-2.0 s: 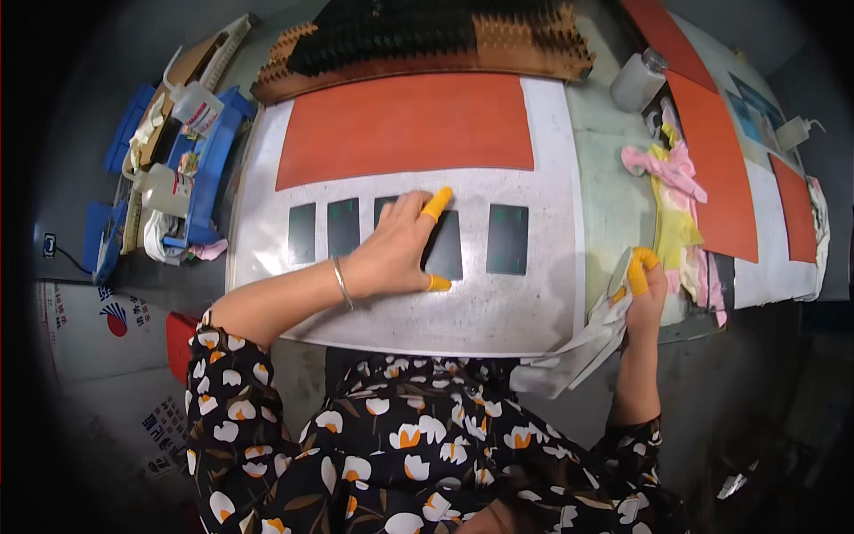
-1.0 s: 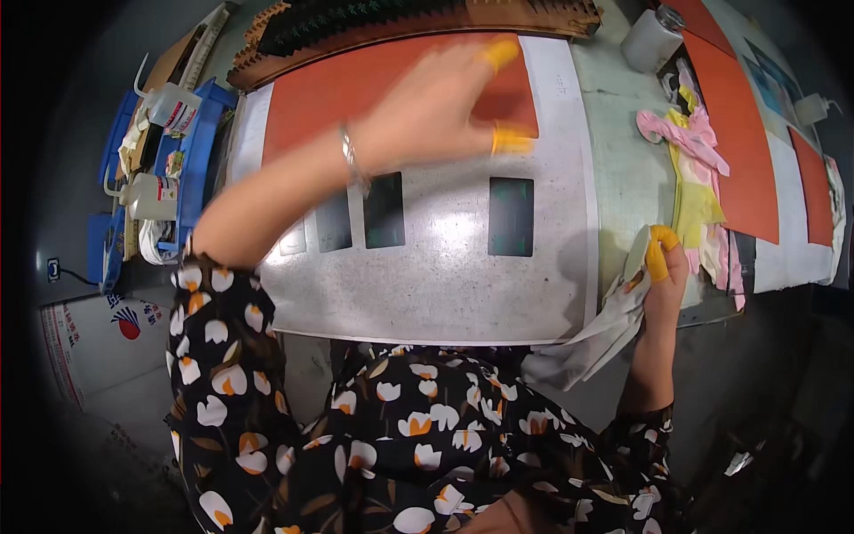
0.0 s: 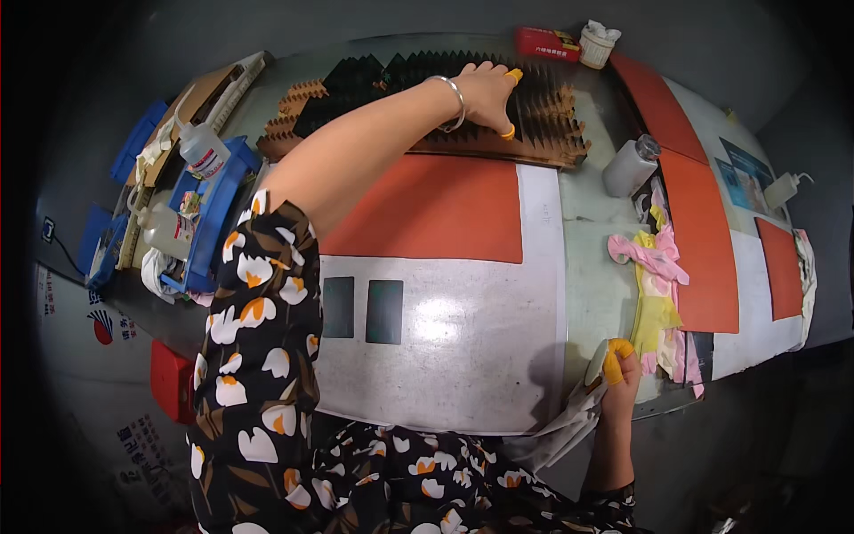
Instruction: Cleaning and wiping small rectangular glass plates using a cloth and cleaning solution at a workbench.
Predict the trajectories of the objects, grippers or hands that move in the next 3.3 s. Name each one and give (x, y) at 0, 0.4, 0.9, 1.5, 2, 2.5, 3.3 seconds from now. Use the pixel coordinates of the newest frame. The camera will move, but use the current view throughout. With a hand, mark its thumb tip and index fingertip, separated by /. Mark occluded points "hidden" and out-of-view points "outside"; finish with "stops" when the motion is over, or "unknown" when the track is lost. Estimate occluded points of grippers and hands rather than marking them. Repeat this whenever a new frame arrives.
white cloth with round pad: (571, 417) (581, 410) (581, 415) (574, 416) (588, 408) (593, 410) (577, 417)
dark rectangular plate: (384, 311) (384, 311) (384, 318) (508, 106) hidden hidden hidden
dark rectangular plate: (300, 302) (300, 302) (300, 302) (300, 302) (300, 302) (303, 305) (500, 105)
left hand: (502, 131)/(506, 84) (484, 185)/(490, 112) (389, 340)/(390, 267) (503, 134)/(503, 90) (351, 269)/(363, 171) (301, 330)/(299, 271) (489, 135)/(495, 84)
right hand: (610, 353)/(605, 346) (618, 347)/(610, 341) (626, 339)/(621, 331) (609, 353)/(607, 343) (627, 344)/(621, 338) (637, 340)/(632, 329) (624, 346)/(617, 342)

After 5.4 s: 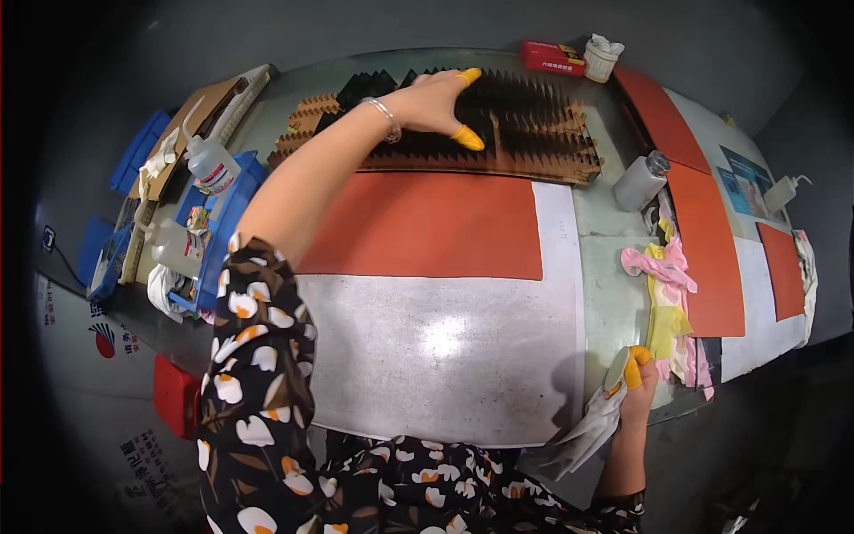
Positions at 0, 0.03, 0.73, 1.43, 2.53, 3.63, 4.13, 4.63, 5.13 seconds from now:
left hand: (470, 149)/(475, 81) (454, 149)/(460, 77) (448, 160)/(441, 119) (445, 163)/(452, 98) (472, 157)/(477, 103) (409, 374)/(431, 309) (345, 370)/(362, 294) (309, 338)/(298, 274) (357, 248)/(361, 221)

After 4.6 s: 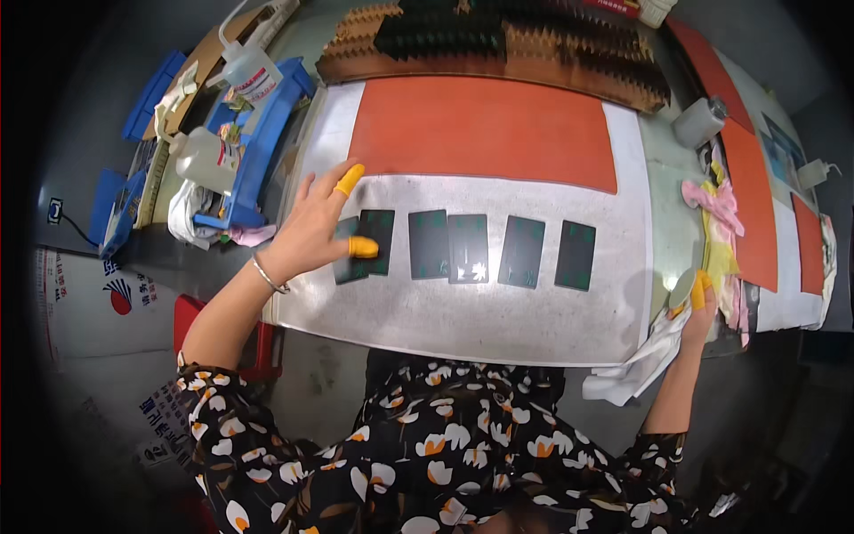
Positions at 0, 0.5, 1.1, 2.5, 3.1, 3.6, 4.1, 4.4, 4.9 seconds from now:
dark plate with green print: (348, 254) (348, 254) (348, 254) (348, 254) (352, 250) (326, 242) stops
orange rubber mat: (483, 129) (490, 119) (501, 106) (490, 109) stops
left hand: (365, 246)/(358, 173) (420, 150)/(426, 122) (447, 114)/(446, 93) (510, 55)/outside (356, 284)/(349, 216) (417, 279)/(415, 206) (416, 276)/(426, 212) (452, 281)/(467, 218) (504, 276)/(520, 216)

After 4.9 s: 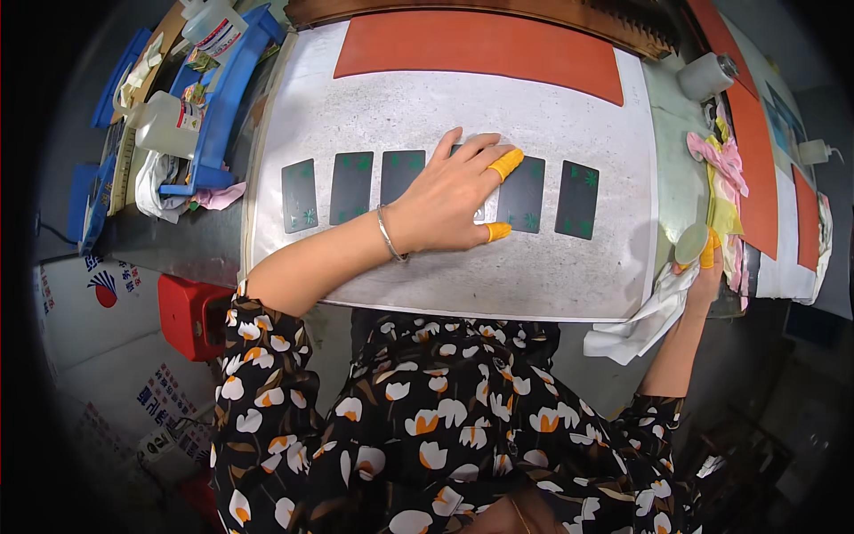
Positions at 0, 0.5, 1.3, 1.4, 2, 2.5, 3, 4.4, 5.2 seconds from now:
white cloth with round pad: (657, 307) (663, 288) (238, 111) (228, 110) (232, 86) (658, 261) (697, 292) (614, 252) (571, 244)
translucent squeeze bottle: (168, 125) (168, 125) (186, 122) (188, 119) (197, 117) (168, 127) stops
left hand: (498, 223)/(516, 156) (355, 176)/(334, 105) (205, 123)/(178, 117) (205, 124)/(183, 118) (210, 121)/(197, 114) (172, 145)/(132, 149) (535, 310)/(557, 252) (547, 300)/(573, 242) (490, 292)/(501, 239)
right hand: (707, 240)/(698, 228) (717, 213)/(697, 204) (191, 36)/(179, 58) (185, 39)/(173, 60) (195, 10)/(173, 40) (683, 167)/(657, 160) (708, 220)/(718, 221) (584, 190)/(593, 181) (534, 165)/(550, 156)

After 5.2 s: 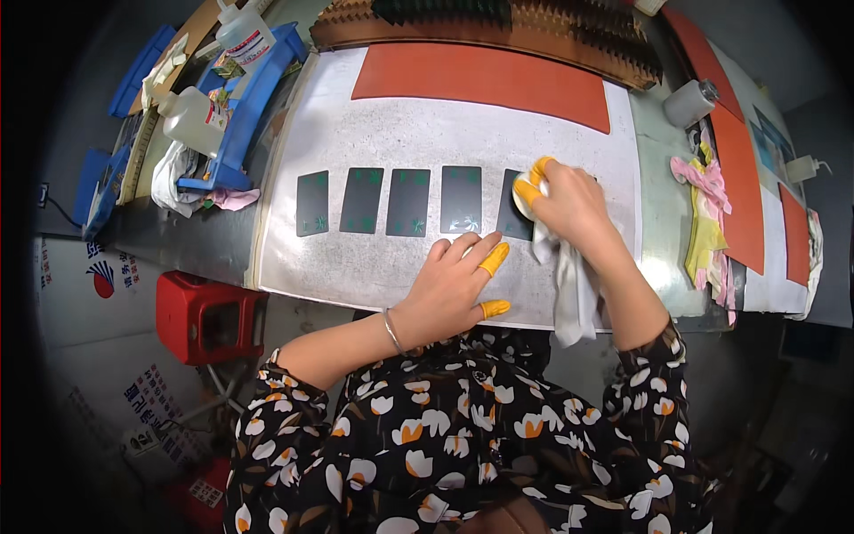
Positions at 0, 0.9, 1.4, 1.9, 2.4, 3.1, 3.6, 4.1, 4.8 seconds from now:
white cloth with round pad: (560, 260) (543, 301) (510, 248) (504, 280) (499, 310) (462, 269) (466, 318) (427, 247) (420, 311)
left hand: (484, 304)/(495, 254) (442, 302)/(451, 253) (455, 304)/(450, 252) (453, 307)/(446, 255) (393, 298)/(394, 253) (410, 303)/(397, 254) (362, 287)/(356, 248) (368, 291)/(356, 249) (323, 280)/(312, 254)
right hand: (527, 187)/(542, 180) (510, 245)/(529, 241) (466, 168)/(477, 157) (464, 216)/(478, 203) (452, 258)/(467, 248) (421, 203)/(432, 197) (417, 260)/(431, 245) (377, 174)/(390, 167) (373, 257)/(386, 242)

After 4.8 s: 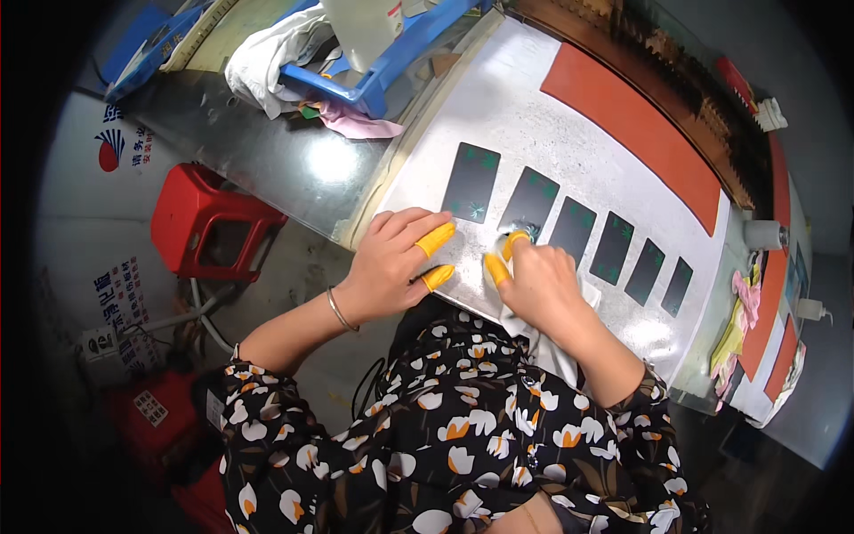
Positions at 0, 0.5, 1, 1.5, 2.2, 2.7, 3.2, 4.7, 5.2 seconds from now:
white cloth with round pad: (536, 336) (521, 240) (512, 290) (524, 358) (661, 400) stops
dark plate with green print: (571, 230) (571, 230) (571, 230) (571, 230) (571, 230) (571, 230) (571, 230) hidden (558, 249)
left hand: (442, 269)/(446, 238) (449, 270)/(456, 222) (423, 247)/(431, 222) (460, 209)/(461, 154) (652, 307)/(680, 268) (663, 319)/(692, 274) (614, 295)/(656, 250) (590, 271)/(633, 215) (540, 275)/(586, 220)
right hand: (506, 266)/(521, 254) (476, 145)/(493, 144) (464, 203)/(479, 198) (487, 317)/(492, 305) (704, 359)/(696, 353) (701, 359)/(693, 354) (699, 359)/(693, 354) (704, 359)/(698, 351) (707, 361)/(701, 352)

